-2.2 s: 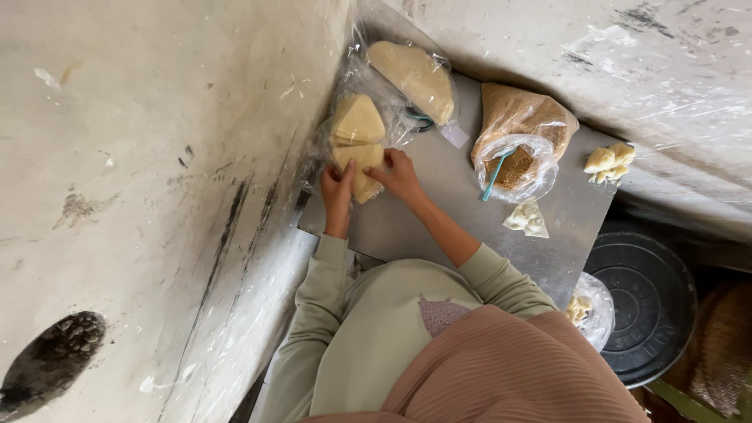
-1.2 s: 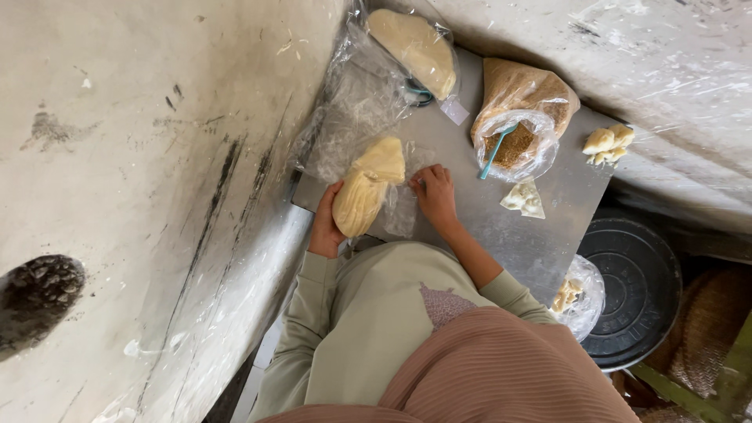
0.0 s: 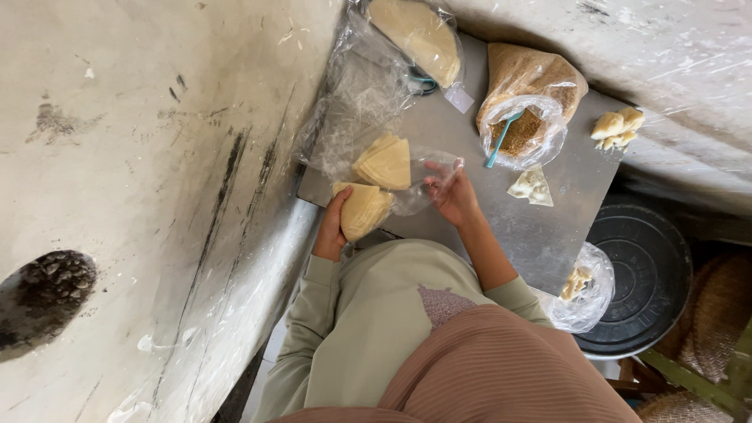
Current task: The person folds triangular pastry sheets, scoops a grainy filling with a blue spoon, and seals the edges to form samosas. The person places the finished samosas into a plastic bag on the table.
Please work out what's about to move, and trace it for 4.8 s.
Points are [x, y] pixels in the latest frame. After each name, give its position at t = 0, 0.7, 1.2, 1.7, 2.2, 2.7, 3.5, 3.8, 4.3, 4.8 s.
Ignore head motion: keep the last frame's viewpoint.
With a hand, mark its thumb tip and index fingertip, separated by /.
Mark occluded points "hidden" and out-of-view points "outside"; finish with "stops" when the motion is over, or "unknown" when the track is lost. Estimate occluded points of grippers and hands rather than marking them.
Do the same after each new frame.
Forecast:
clear plastic bag of triangular pastry sheets: [374, 188] [376, 189] [375, 186] [377, 184] [379, 183] [383, 185] [375, 148] [396, 148] stops
small stack of triangular pastry sheets: hidden hidden [390, 166] [426, 168] [477, 195] [486, 194] [486, 194] [499, 199] [497, 203] [488, 206]
left hand: [348, 188]/[359, 187] [348, 189]/[359, 188] [352, 188]/[358, 183] [353, 185]/[359, 181] [356, 185]/[359, 180] [358, 181]/[372, 175] [366, 146]/[338, 126] [415, 173]/[404, 153] [480, 213]/[478, 201] [472, 203]/[462, 201]
right hand: [458, 164]/[431, 167] [407, 162]/[410, 160] [395, 164]/[412, 168] [441, 163]/[448, 159] [499, 183]/[514, 160] [409, 163]/[406, 152] [444, 180]/[446, 170] [505, 207]/[508, 199] [496, 208]/[499, 204] [525, 200]/[519, 197]

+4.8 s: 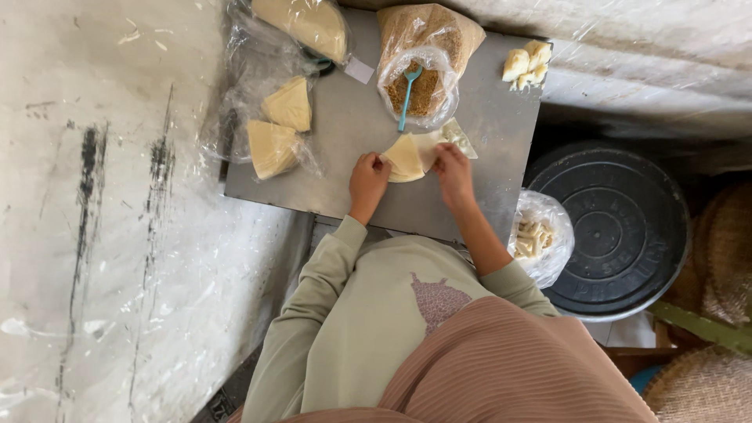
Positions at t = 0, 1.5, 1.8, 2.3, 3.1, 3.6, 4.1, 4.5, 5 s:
small stack of triangular pastry sheets: [403, 160] [413, 153] [407, 153] [402, 137] stops
thin triangular pastry sheet: [430, 149] [471, 150] [446, 148] [457, 149] [457, 149] [455, 150] [469, 153] [468, 152] [476, 145]
thin triangular pastry sheet: hidden hidden [401, 148] [383, 145] [381, 153] [371, 151] [367, 155] [378, 154] [395, 158]
left hand: [389, 161]/[382, 162] [404, 161]/[391, 154] [386, 145]/[382, 143] [369, 146]/[370, 132] [382, 151]/[374, 132] [367, 143]/[355, 120] [363, 146]/[353, 125] [374, 150]/[370, 131] [390, 153]/[392, 136]
right hand: [439, 145]/[435, 144] [502, 135]/[490, 137] [460, 142]/[457, 136] [389, 167]/[374, 147] [395, 185]/[379, 168] [458, 159]/[472, 153] [497, 158]/[504, 149] [474, 160]/[491, 153] [490, 149]/[493, 136]

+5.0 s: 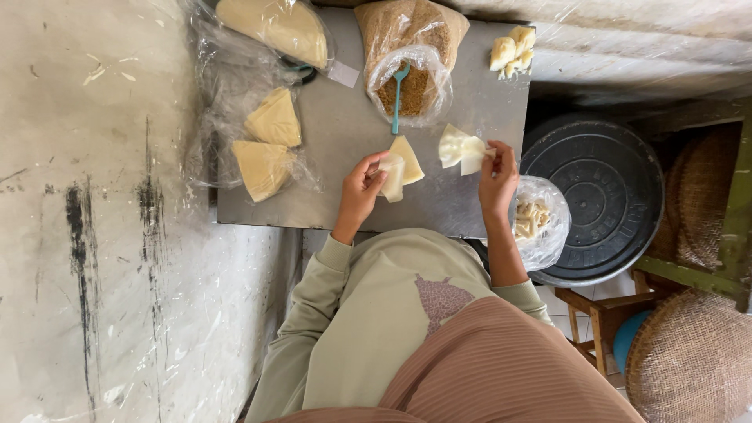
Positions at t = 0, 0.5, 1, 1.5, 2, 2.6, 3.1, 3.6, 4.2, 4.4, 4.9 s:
thin triangular pastry sheet: [474, 154] [479, 153] [508, 128] [508, 128] [508, 128] [504, 132] [472, 122] [482, 107] stops
thin triangular pastry sheet: [391, 176] [396, 173] [421, 168] [437, 169] [463, 148] [460, 161] [437, 178] [439, 173] [477, 124] [477, 129] [469, 136]
crumpled pastry scrap: [452, 146] [452, 146] [452, 146] [464, 145] [485, 151] [460, 205] stops
left hand: [387, 173]/[386, 153] [390, 175]/[395, 159] [413, 165]/[406, 144] [431, 163]/[431, 156] [455, 138]/[454, 134] [449, 154]/[449, 148] [428, 167]/[429, 161] [433, 164]/[432, 157] [450, 142]/[454, 116] [450, 148]/[454, 122] [459, 187]/[457, 184]
right hand: [488, 156]/[490, 143] [499, 157]/[490, 141] [420, 187]/[422, 166] [471, 137]/[473, 132] [497, 142]/[498, 139] [503, 140]/[513, 133] [478, 121]/[487, 108] [477, 119]/[494, 101] [474, 135]/[479, 133] [474, 138]/[488, 128] [473, 185]/[476, 179]

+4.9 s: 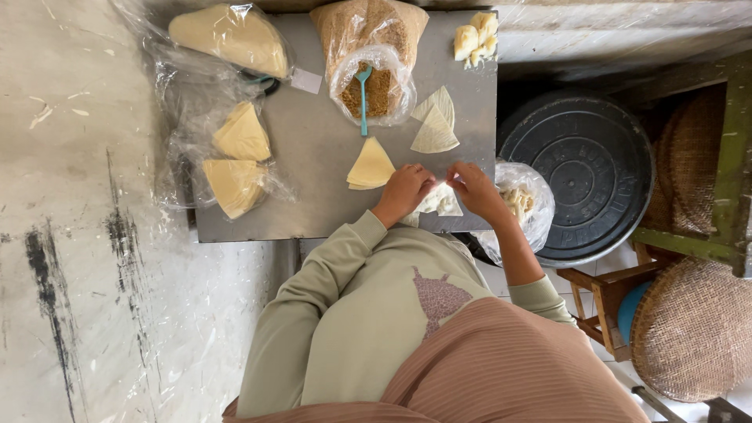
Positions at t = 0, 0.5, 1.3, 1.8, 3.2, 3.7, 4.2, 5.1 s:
crumpled pastry scrap: [441, 200] [443, 190] [462, 161] [459, 139] [420, 156] stops
small torn pastry piece: hidden hidden [406, 168] [329, 141] [311, 154] stops
left hand: [434, 185]/[432, 182] [436, 181]/[433, 179] [399, 157]/[400, 154] [326, 147]/[318, 127] [374, 186]/[375, 176] [399, 147]/[403, 128] [393, 137]/[393, 129] [395, 166]/[385, 158]
right hand: [448, 181]/[450, 175] [443, 180]/[444, 172] [488, 154]/[486, 150] [472, 140]/[472, 130] [460, 105]/[451, 96] [447, 141]/[418, 125] [438, 144]/[405, 128] [476, 102]/[448, 75]

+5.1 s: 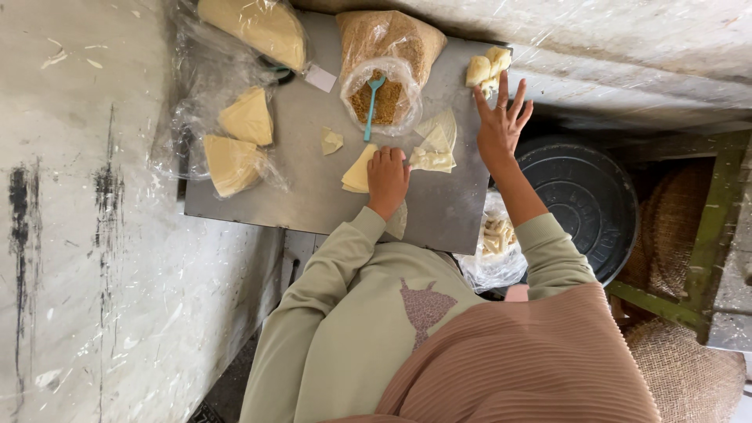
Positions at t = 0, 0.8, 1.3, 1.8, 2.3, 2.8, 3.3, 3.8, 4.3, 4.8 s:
blue plastic spoon: [371, 107] [371, 107] [371, 107] [369, 105] [371, 105] [387, 86] [421, 79] [422, 84] [404, 82] [408, 99]
plastic bag of grainy brown filling: [388, 71] [388, 71] [388, 71] [388, 71] [388, 71] [388, 71] [408, 60] [408, 62] stops
left hand: [410, 168]/[402, 158] [415, 164]/[410, 160] [419, 163]/[411, 151] [420, 162]/[413, 161] [419, 170]/[414, 165] [354, 47]/[355, 51] [382, 6]/[369, 28] [382, 27]/[369, 23] [390, 64]/[355, 26] [368, 73]/[356, 61]
right hand: [497, 122]/[475, 91] [467, 152]/[452, 136] [465, 162]/[451, 143] [389, 131]/[376, 122] [391, 128]/[375, 122] [391, 117]/[385, 103] [419, 96]/[417, 94] [421, 97]/[417, 91] [409, 117]/[402, 109] [430, 110]/[421, 108]

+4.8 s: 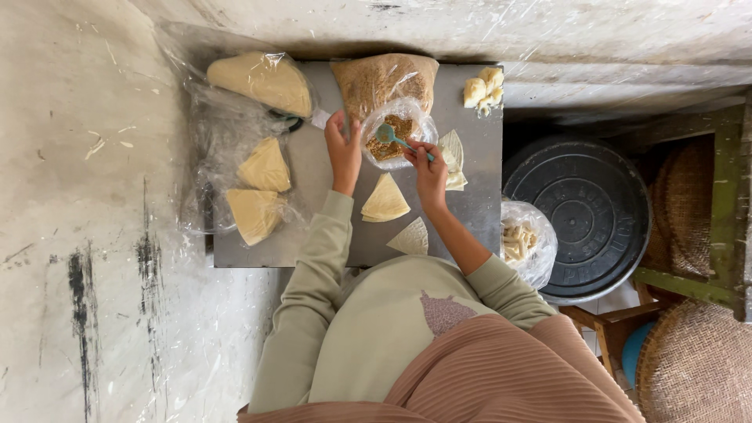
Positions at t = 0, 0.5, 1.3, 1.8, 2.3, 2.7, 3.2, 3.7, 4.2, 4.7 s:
thin triangular pastry sheet: [452, 162] [452, 162] [452, 162] [452, 162] [452, 162] [452, 162] [440, 167] stops
crumpled pastry scrap: [456, 181] [456, 181] [456, 181] [456, 181] [456, 181] [449, 182] [440, 183] stops
blue plastic spoon: [401, 142] [395, 148] [443, 164] [466, 181] [459, 186] [399, 146] stops
left hand: [358, 120]/[345, 110] [363, 183]/[354, 172] [404, 199]/[395, 185] [424, 184]/[418, 177] [416, 182]/[410, 177] [418, 183]/[414, 177] [425, 184]/[417, 168] [431, 185]/[416, 171] [430, 186]/[425, 172] [423, 185]/[427, 176]
right hand: [422, 146]/[413, 144] [411, 156]/[404, 155] [476, 170]/[468, 168] [487, 186]/[484, 184] [473, 197]/[473, 195] [412, 159]/[410, 154] [455, 180]/[468, 173] [455, 180]/[461, 178] [449, 179]/[460, 170] [448, 195]/[442, 181]

